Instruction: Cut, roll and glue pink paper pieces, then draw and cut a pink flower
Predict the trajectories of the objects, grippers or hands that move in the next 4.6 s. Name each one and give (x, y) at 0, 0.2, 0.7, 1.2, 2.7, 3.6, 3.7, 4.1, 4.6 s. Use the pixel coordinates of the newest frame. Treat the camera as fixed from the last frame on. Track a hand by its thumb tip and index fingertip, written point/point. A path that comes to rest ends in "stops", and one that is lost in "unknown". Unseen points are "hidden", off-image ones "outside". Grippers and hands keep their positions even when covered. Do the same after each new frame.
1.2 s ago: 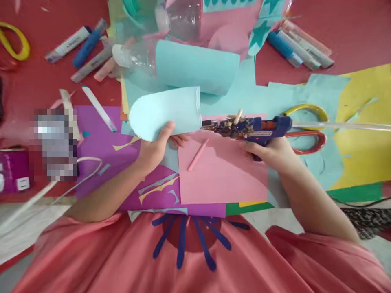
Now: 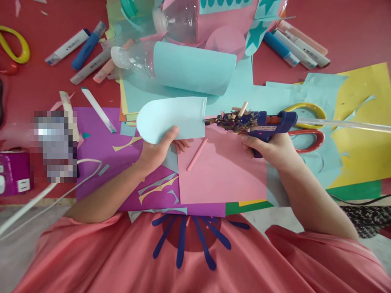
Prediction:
dark blue hot glue gun: (260, 127) (262, 125) (349, 90) (335, 102) (329, 104) stops
light blue rounded paper piece: (172, 119) (174, 121) (165, 114) (132, 97) (174, 124) (177, 127) (179, 128) (180, 129) (181, 133)
rolled pink paper strip: (197, 155) (197, 155) (197, 155) (197, 155) (216, 126) (212, 129) stops
left hand: (184, 124)/(183, 146) (185, 127)/(186, 147) (174, 116)/(176, 139) (144, 100)/(151, 115) (185, 129)/(184, 152) (187, 136)/(186, 153) (188, 136)/(187, 154) (189, 138)/(187, 154) (191, 142)/(190, 156)
right hand: (233, 135)/(251, 147) (236, 135)/(248, 144) (341, 90)/(326, 96) (342, 98)/(351, 119) (213, 124)/(217, 127) (210, 126)/(215, 128) stops

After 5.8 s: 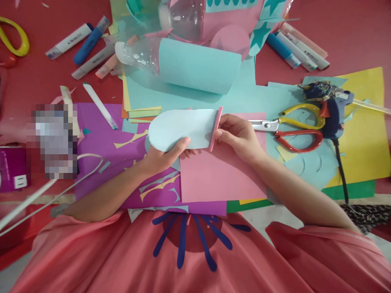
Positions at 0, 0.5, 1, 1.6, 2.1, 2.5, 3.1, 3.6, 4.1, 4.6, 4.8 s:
light blue rounded paper piece: (183, 129) (185, 124) (198, 151) (201, 159) (200, 161) (200, 160) (200, 163) (201, 160) (201, 160) (201, 158) (201, 162)
rolled pink paper strip: (216, 129) (220, 121) (206, 130) (201, 138) (200, 139) (200, 139) (200, 141) (203, 137) stops
left hand: (194, 138)/(195, 153) (142, 131)/(179, 122) (194, 146)/(196, 130) (196, 142)/(192, 141) (195, 142)/(191, 144) (196, 142)/(191, 144) (195, 144)/(198, 143) (193, 139)/(192, 138) (193, 137)/(186, 137) (194, 138)/(190, 137) (195, 140)/(196, 138)
right hand: (212, 131)/(213, 133) (213, 132)/(216, 134) (210, 136)/(212, 137) (205, 144)/(204, 141) (204, 140)/(204, 141) (202, 143)/(200, 141) (201, 146)/(199, 145) (204, 140)/(204, 140) (205, 138)/(206, 140) (204, 139)/(205, 139) (202, 142)/(201, 141)

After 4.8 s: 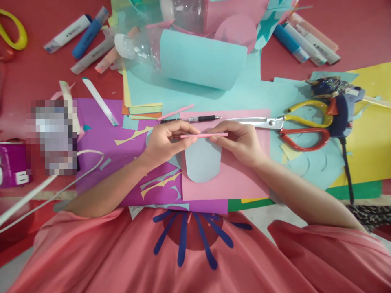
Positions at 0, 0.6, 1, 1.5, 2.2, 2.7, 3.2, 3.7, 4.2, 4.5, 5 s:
light blue rounded paper piece: (203, 160) (199, 161) (202, 158) (203, 157) (199, 158) (198, 157) (201, 154) (203, 156) (197, 160) (189, 156) (190, 156)
left hand: (197, 137)/(198, 136) (198, 139)/(197, 137) (198, 138)/(195, 136) (198, 137)/(178, 132) (196, 135)/(197, 132) (197, 134)/(187, 135) (198, 135)/(180, 132) (199, 137)/(182, 134) (160, 99)/(154, 104) (145, 88)/(144, 100) (178, 128)/(170, 128)
right hand: (204, 140)/(203, 139) (204, 141)/(200, 140) (208, 136)/(202, 134) (211, 133)/(206, 134) (209, 134)/(215, 136) (211, 132)/(211, 136) (213, 133)/(216, 128) (211, 133)/(213, 134) (209, 138)/(220, 138) (204, 145)/(214, 146) (218, 132)/(219, 143)

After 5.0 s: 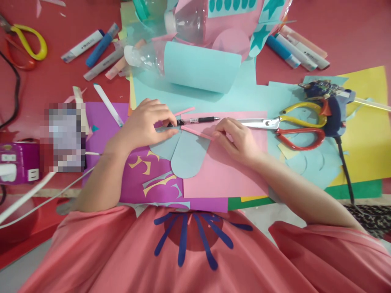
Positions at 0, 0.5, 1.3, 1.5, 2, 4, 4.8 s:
dark blue hot glue gun: (332, 103) (332, 103) (332, 103) (332, 103) (332, 103) (373, 115) (330, 113)
light blue rounded paper piece: (190, 154) (193, 151) (199, 155) stops
light blue rounded paper piece: (165, 147) (165, 146) (191, 106) (214, 127) (219, 122) (164, 143) (180, 128)
rolled pink paper strip: (197, 133) (195, 128) (188, 122) stops
left hand: (179, 129)/(172, 129) (175, 137)/(170, 135) (180, 112)/(165, 112) (204, 138)/(191, 140) (176, 111)/(166, 136) (183, 115)/(196, 119) (180, 113)/(204, 116)
right hand: (216, 131)/(218, 142) (211, 132)/(204, 134) (214, 142)/(212, 143) (217, 126)/(222, 137) (226, 124)/(233, 138) (359, 90)/(351, 109) (296, 127)/(304, 123)

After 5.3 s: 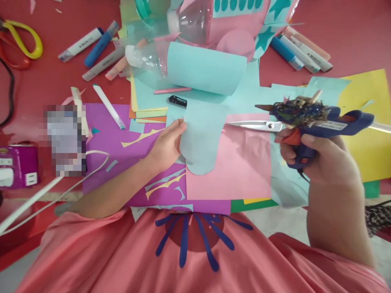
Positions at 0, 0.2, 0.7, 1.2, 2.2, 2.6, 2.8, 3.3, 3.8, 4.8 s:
dark blue hot glue gun: (312, 127) (301, 136) (262, 131) (251, 130) (244, 134) (244, 134) (244, 134) (246, 133) (250, 133) (257, 129)
light blue rounded paper piece: (202, 133) (207, 139) (206, 145) (208, 146) (210, 150) (210, 150) (210, 150) (209, 149) (208, 147) (205, 143)
left hand: (192, 122)/(190, 126) (204, 138)/(203, 134) (204, 142)/(210, 136) (203, 134)/(213, 135) (207, 139)/(215, 137) (207, 139)/(215, 137) (208, 140)/(215, 137) (207, 139)/(215, 132) (204, 138)/(211, 127) (200, 133)/(206, 123)
right hand: (291, 136)/(287, 136) (286, 145)/(277, 146) (246, 138)/(241, 150) (234, 137)/(241, 150) (226, 143)/(232, 151) (225, 142)/(232, 150) (225, 142)/(232, 150) (228, 143)/(236, 151) (230, 142)/(239, 151) (234, 138)/(246, 152)

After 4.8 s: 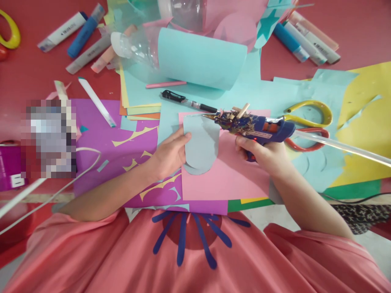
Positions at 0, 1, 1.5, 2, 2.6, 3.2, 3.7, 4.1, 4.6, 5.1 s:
dark blue hot glue gun: (255, 129) (260, 126) (264, 125) (267, 123) (274, 120) (258, 128) (260, 127) (264, 124) (373, 104) (349, 111)
light blue rounded paper piece: (201, 142) (198, 137) (198, 136) (196, 134) (194, 132) (198, 138) (198, 136) (195, 134) (196, 134) (200, 145)
left hand: (195, 132)/(202, 120) (189, 129)/(197, 116) (188, 128)/(196, 116) (186, 127)/(195, 117) (185, 125)/(193, 116) (191, 129)/(198, 117) (188, 128)/(197, 117) (185, 125)/(194, 114) (186, 125)/(196, 113) (191, 131)/(199, 132)
right hand: (231, 137)/(243, 151) (238, 137)/(247, 149) (241, 135)/(247, 144) (243, 133)/(249, 144) (246, 132)/(244, 138) (236, 138)/(244, 148) (237, 137)/(245, 148) (241, 132)/(243, 140) (384, 95)/(377, 127) (379, 100)/(367, 119)

